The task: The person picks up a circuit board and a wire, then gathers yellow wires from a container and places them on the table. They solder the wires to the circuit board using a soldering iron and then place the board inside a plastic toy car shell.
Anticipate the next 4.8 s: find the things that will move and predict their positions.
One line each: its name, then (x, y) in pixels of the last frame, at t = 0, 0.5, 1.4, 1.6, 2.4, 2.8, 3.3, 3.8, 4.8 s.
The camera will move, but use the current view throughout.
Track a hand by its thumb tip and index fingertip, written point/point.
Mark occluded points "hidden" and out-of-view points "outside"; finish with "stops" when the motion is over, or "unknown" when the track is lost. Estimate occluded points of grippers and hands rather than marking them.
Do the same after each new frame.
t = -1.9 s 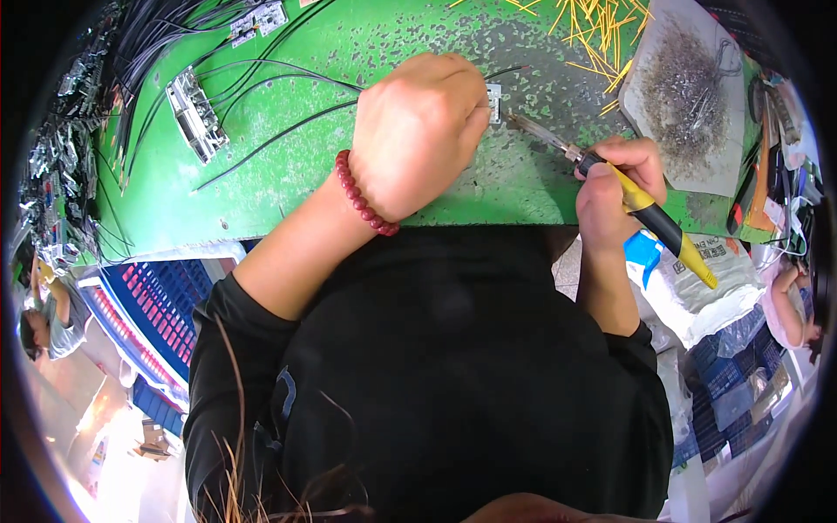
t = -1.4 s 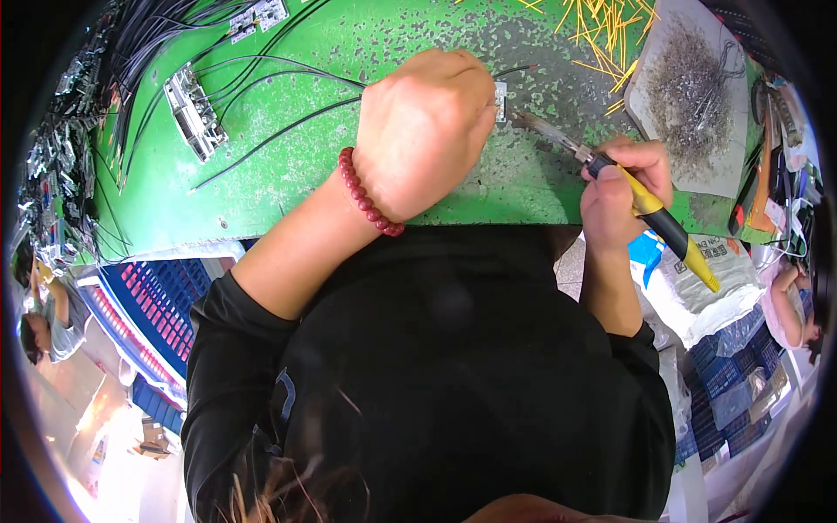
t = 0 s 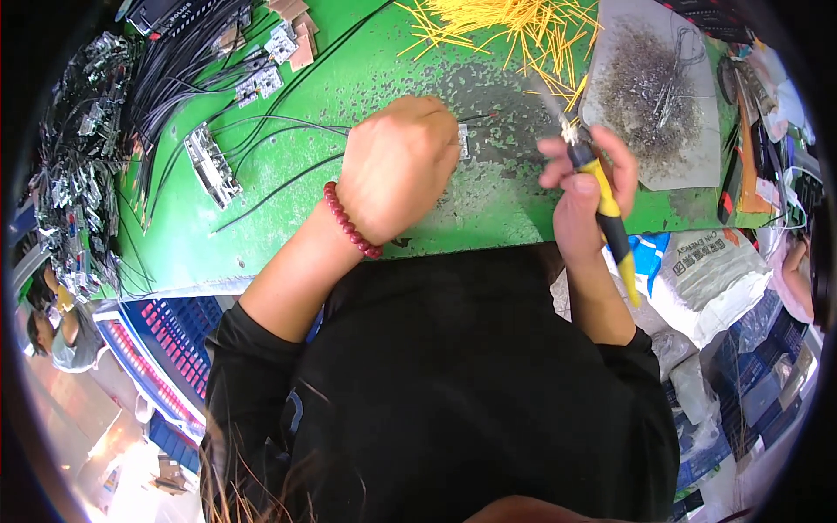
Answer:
yellow and black soldering iron: (596, 186) (553, 140) (554, 170) (550, 166) (627, 193) (704, 229) (706, 227) (613, 209) (584, 195)
right hand: (583, 168)/(592, 127) (492, 116)/(511, 73) (495, 139)/(510, 107) (491, 139)/(507, 104) (610, 173)/(604, 124) (697, 198)/(700, 194) (698, 193)/(697, 188) (595, 191)/(596, 177) (542, 176)/(554, 168)

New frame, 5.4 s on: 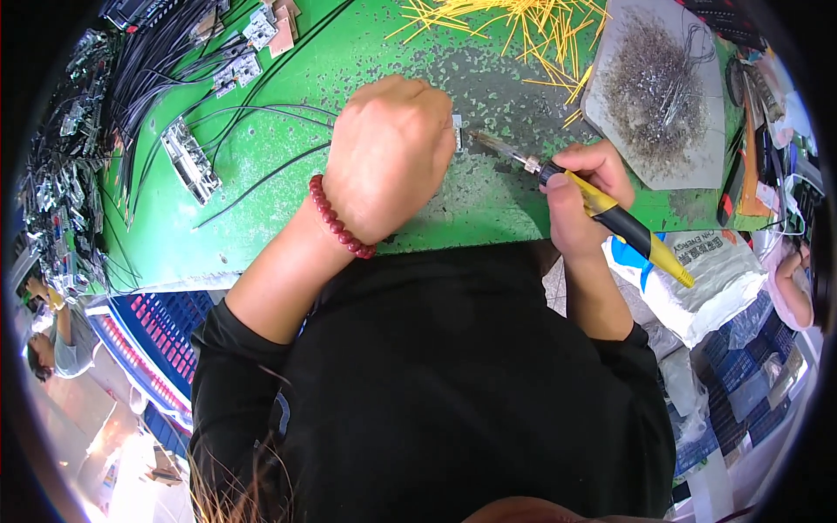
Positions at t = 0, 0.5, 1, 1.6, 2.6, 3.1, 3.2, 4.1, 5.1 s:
yellow and black soldering iron: (587, 196) (593, 198) (585, 181) (593, 198) (586, 158) (571, 150) (555, 142) (511, 175) (704, 212)
long black wire: (267, 78) (267, 78) (267, 78) outside (284, 132) (287, 136) (286, 138) (316, 134) (304, 139)
left hand: (437, 125)/(432, 126) (437, 125)/(431, 128) (436, 129)/(428, 128) outside (443, 120)/(436, 112) (443, 145)/(438, 137) (444, 144)/(435, 136) (442, 154)/(444, 148) (427, 154)/(429, 154)
right hand: (547, 172)/(557, 163) (553, 173)/(565, 165) (557, 165)/(570, 138) (553, 163)/(568, 127) (504, 115)/(542, 77) (481, 120)/(510, 67) (476, 121)/(501, 63) (484, 161)/(477, 116) (697, 184)/(699, 184)

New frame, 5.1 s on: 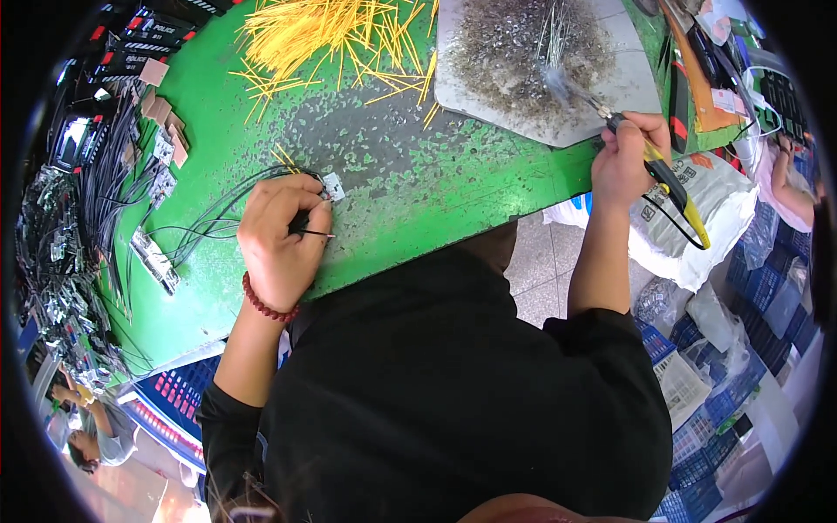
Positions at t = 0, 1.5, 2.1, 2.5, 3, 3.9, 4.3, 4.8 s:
yellow and black soldering iron: (641, 146) (468, 204) stops
right hand: (622, 119)/(625, 118) (426, 198)/(436, 182) (434, 201)/(448, 185) (436, 198)/(445, 184) (426, 197)/(434, 186) (435, 197)/(444, 182) stops

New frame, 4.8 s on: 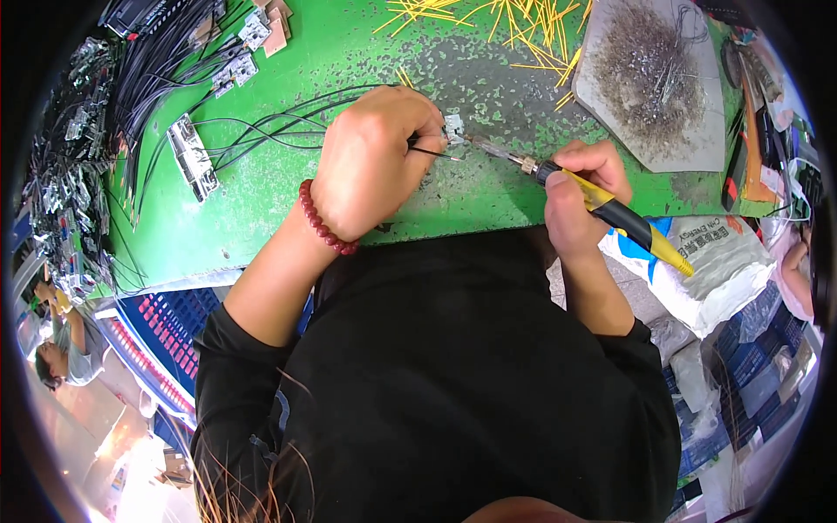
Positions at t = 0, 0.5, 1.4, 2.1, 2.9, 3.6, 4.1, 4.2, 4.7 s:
yellow and black soldering iron: (586, 194) (582, 187) (555, 201) (518, 163) (529, 160) (532, 166) (516, 151) (509, 150) (588, 186)
right hand: (551, 174)/(563, 165) (542, 171)/(555, 160) (496, 163)/(499, 114) (460, 140)/(467, 100) (481, 135)/(486, 103) (480, 137)/(482, 108) (469, 137)/(466, 93) (468, 139)/(462, 97) (555, 164)/(544, 102)

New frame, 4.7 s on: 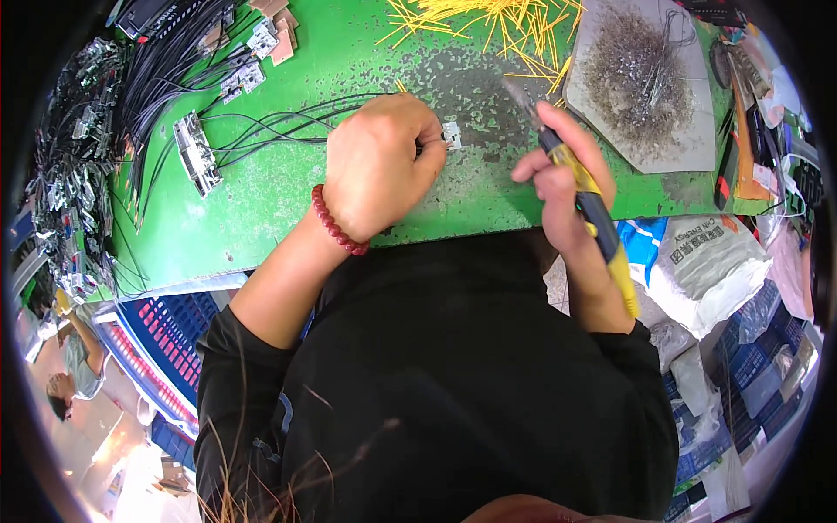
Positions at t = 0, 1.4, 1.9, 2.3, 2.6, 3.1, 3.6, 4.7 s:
yellow and black soldering iron: (581, 187) (582, 195) (581, 193) (578, 191) (575, 191) (570, 186) (581, 183) (545, 159)
black toy police car shell: (152, 14) (152, 14) (152, 14) (152, 14) (152, 14) (152, 14) (152, 14) outside
right hand: (549, 166)/(538, 109) (546, 177)/(558, 166) (546, 173)/(559, 161) (540, 170)/(555, 160) (536, 175)/(547, 162) (528, 173)/(541, 159) (545, 165)/(560, 149) (505, 119)/(507, 88)

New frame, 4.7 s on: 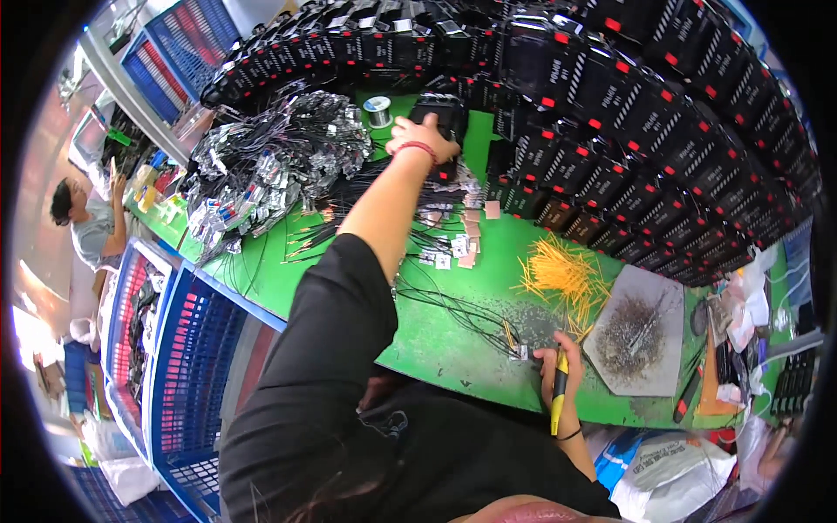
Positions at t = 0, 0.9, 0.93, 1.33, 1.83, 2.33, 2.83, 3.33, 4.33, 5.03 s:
yellow and black soldering iron: (561, 377) (603, 413) (599, 417) (604, 365) (611, 355) (597, 268) (561, 369) (561, 370) (554, 372) (562, 362)
black toy police car shell: (439, 128) (439, 264) (444, 283) (534, 321) (549, 314) (532, 265) (517, 281) stops
left hand: (457, 148)/(427, 116) (328, 250)/(346, 251) (343, 260)/(363, 262) (467, 247)/(479, 237) (528, 298)/(534, 276) (508, 314)/(515, 312) (518, 344)/(522, 341) stops
right hand: (548, 351)/(556, 334) (579, 375)/(602, 371) (578, 380)/(604, 380) (596, 350)/(599, 344) (605, 337)/(607, 331) (589, 267)/(590, 259) (536, 355)/(553, 340) (536, 350)/(554, 337) (534, 353)/(543, 345) (535, 348)/(553, 330)

